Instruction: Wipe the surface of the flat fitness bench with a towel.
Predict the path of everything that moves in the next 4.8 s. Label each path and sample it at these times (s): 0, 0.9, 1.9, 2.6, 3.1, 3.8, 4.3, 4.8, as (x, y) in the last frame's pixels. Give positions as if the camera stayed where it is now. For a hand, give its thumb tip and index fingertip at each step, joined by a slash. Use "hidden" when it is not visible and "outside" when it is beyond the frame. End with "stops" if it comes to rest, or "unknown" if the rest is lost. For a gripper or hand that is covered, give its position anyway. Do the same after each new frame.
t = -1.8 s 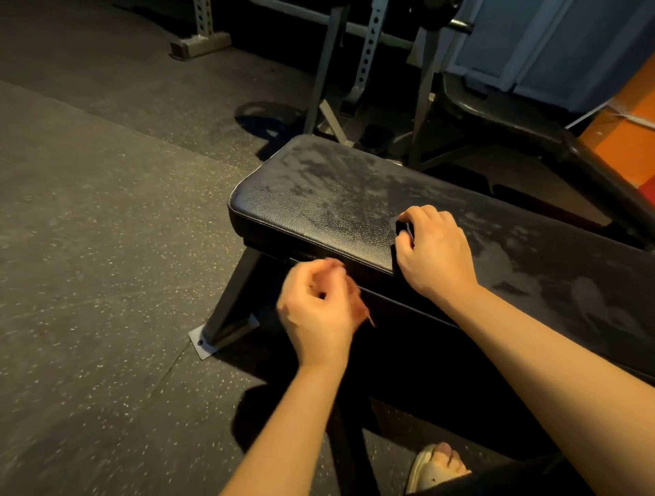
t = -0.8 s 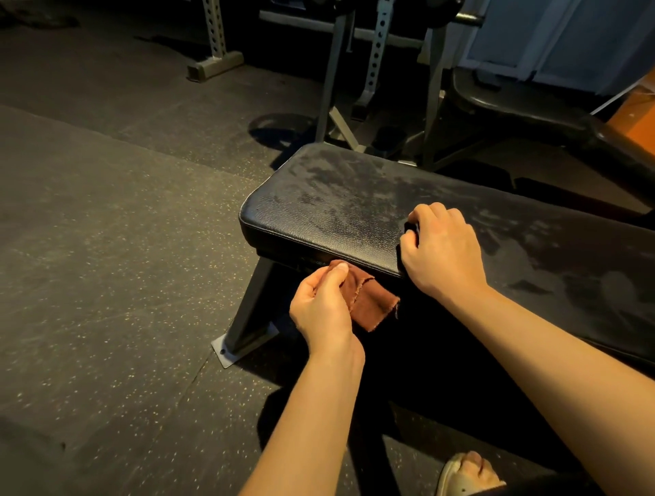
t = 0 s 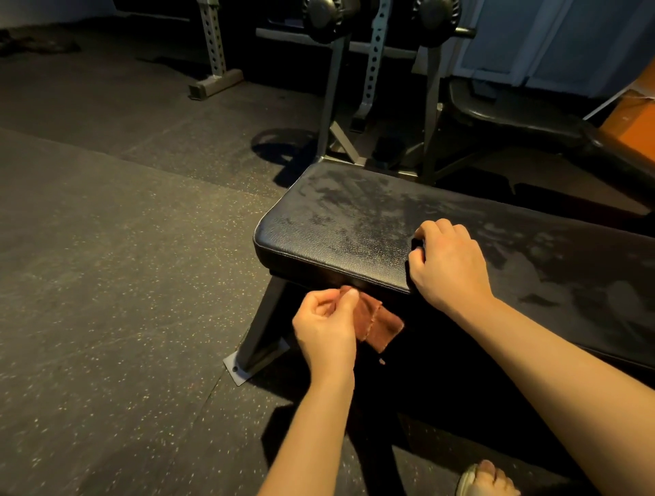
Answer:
small reddish-brown towel: (370, 319) (321, 311) (384, 331) (343, 322) (362, 308) (309, 299) (301, 317) (308, 307)
left hand: (352, 291)/(342, 293) (320, 287)/(325, 268) (306, 258)/(294, 240) (304, 259)/(293, 240) (305, 260)/(294, 240) (304, 260)/(292, 237) (299, 256)/(290, 236) (300, 254)/(291, 236)
right hand: (420, 246)/(423, 241) (351, 268)/(334, 283) (403, 306)/(394, 315) (374, 298)/(366, 308) (393, 298)/(385, 308) (330, 284)/(325, 292) (313, 299)/(316, 307) (322, 294)/(326, 294)

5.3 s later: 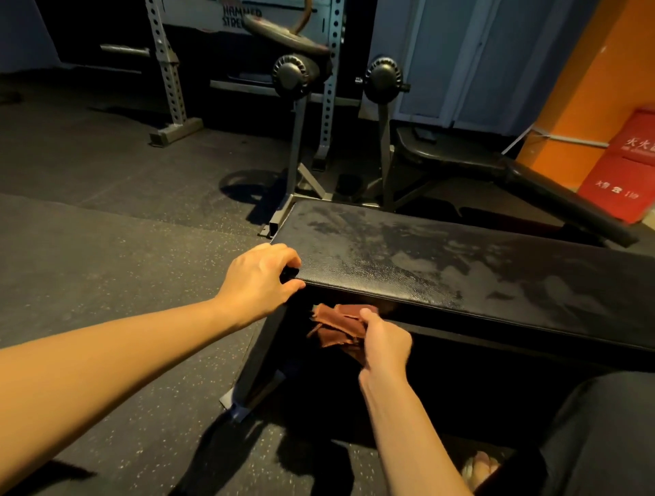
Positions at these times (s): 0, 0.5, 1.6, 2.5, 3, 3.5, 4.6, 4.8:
small reddish-brown towel: (342, 326) (365, 315) (330, 309) (233, 217) (236, 229) (255, 278) (292, 220) (276, 241)
left hand: (304, 281)/(296, 266) (292, 282)/(295, 266) (272, 263)/(280, 252) (235, 208)/(228, 204) (235, 205)/(243, 218) (261, 255)/(263, 254) (286, 209)/(288, 210) (270, 227)/(274, 229)
right hand: (360, 311)/(358, 318) (364, 307)/(378, 308) (339, 300)/(347, 298) (258, 179)/(242, 198) (233, 226)/(249, 233) (290, 225)/(300, 210) (283, 224)/(294, 213) (284, 224)/(296, 213)

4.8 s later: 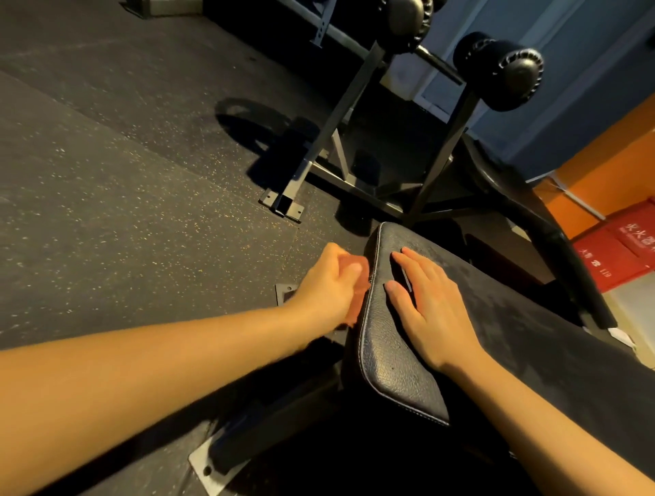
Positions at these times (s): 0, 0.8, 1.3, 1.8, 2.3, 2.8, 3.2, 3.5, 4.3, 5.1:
small reddish-brown towel: (355, 286) (343, 287) (599, 143) outside (645, 70) (503, 154) (429, 210) (420, 218) (429, 239) (478, 269)
left hand: (352, 262)/(354, 265) (349, 264)/(350, 269) (591, 116)/(571, 115) outside (627, 79)/(650, 76) (489, 185)/(487, 182) (448, 236)/(389, 243) (440, 248)/(389, 243) (434, 253)/(386, 245) (439, 248)/(413, 252)
right hand: (391, 279)/(392, 250) (403, 263)/(400, 262) outside outside (633, 50)/(618, 46) (493, 150)/(492, 136) (427, 207)/(417, 205) (414, 219)/(422, 213) (420, 236)/(420, 236) (467, 268)/(474, 263)

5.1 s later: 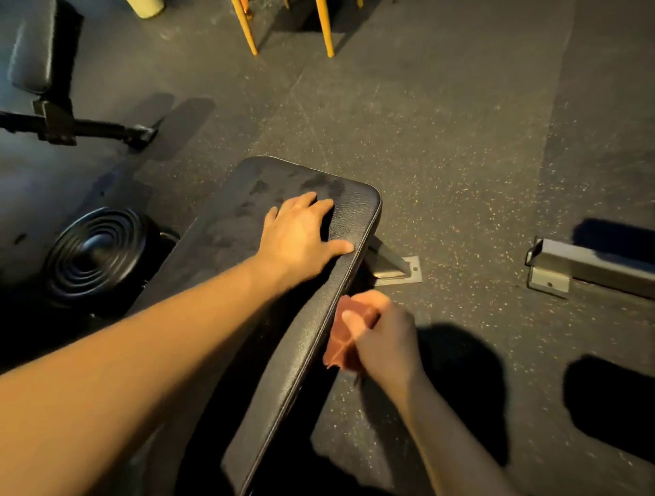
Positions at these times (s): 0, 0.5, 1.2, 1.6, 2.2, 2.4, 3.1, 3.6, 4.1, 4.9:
small reddish-brown towel: (346, 333) (350, 328) (346, 349) (361, 315) (367, 269) (356, 298) (360, 292) (375, 280) (366, 272) (331, 396)
left hand: (352, 245)/(330, 196) (328, 292)/(313, 249) (326, 290)/(314, 250) (322, 286)/(313, 250) (322, 286)/(314, 250) (322, 286)/(314, 249) (322, 285)/(315, 250) (321, 284)/(314, 249) stops
right hand: (348, 314)/(345, 310) (350, 302)/(348, 294) (343, 323)/(343, 321) (363, 286)/(360, 287) (377, 240)/(379, 244) (362, 265)/(365, 272) (365, 259)/(368, 265) (382, 251)/(384, 251) (363, 278)/(372, 267) (325, 386)/(315, 382)

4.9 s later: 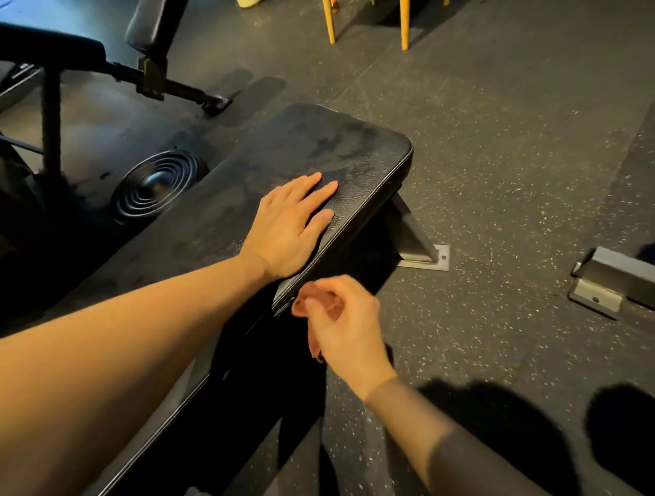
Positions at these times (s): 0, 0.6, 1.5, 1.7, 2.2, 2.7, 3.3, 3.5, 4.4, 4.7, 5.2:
small reddish-brown towel: (316, 312) (305, 316) (315, 302) (253, 385) (297, 332) (282, 351) (290, 349) (287, 351) (283, 346) (306, 313) (265, 361)
left hand: (327, 209)/(331, 183) (235, 305)/(238, 267) stops
right hand: (313, 302)/(304, 294) (310, 293)/(300, 291) (324, 280)/(317, 278) (257, 349)/(251, 349) (302, 301)/(296, 304) (289, 317)/(279, 323) (292, 314)/(286, 325) (291, 313)/(287, 324) (287, 305)/(286, 305) (317, 280)/(315, 286) (259, 324)/(271, 324)

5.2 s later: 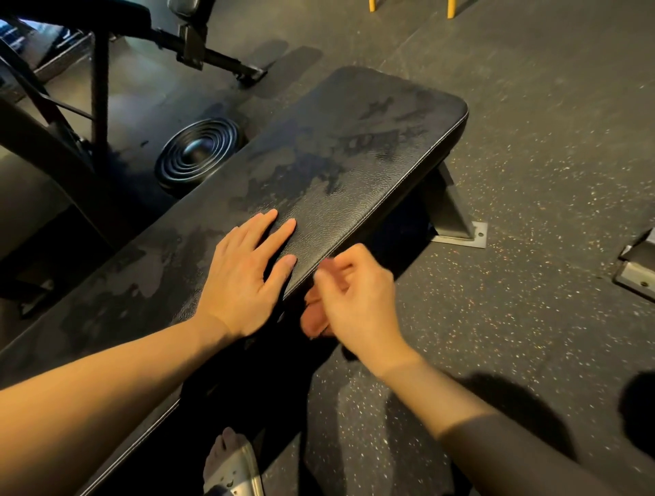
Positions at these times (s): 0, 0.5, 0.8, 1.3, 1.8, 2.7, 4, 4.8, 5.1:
small reddish-brown towel: (318, 305) (351, 258) (322, 284) (335, 273) (333, 305) (251, 367) (241, 386) (225, 396) (250, 346)
left hand: (289, 253)/(290, 219) (288, 252)/(289, 220) (288, 252)/(290, 221) (289, 251)/(290, 220) (286, 252)/(289, 222) (186, 354)/(192, 314) (180, 354)/(192, 312) stops
right hand: (314, 271)/(325, 272) (362, 252)/(371, 238) (329, 274)/(332, 258) (346, 264)/(355, 256) (337, 280)/(324, 292) (255, 360)/(244, 351) (260, 345)/(256, 335) (244, 356)/(243, 348) (255, 352)/(255, 345)

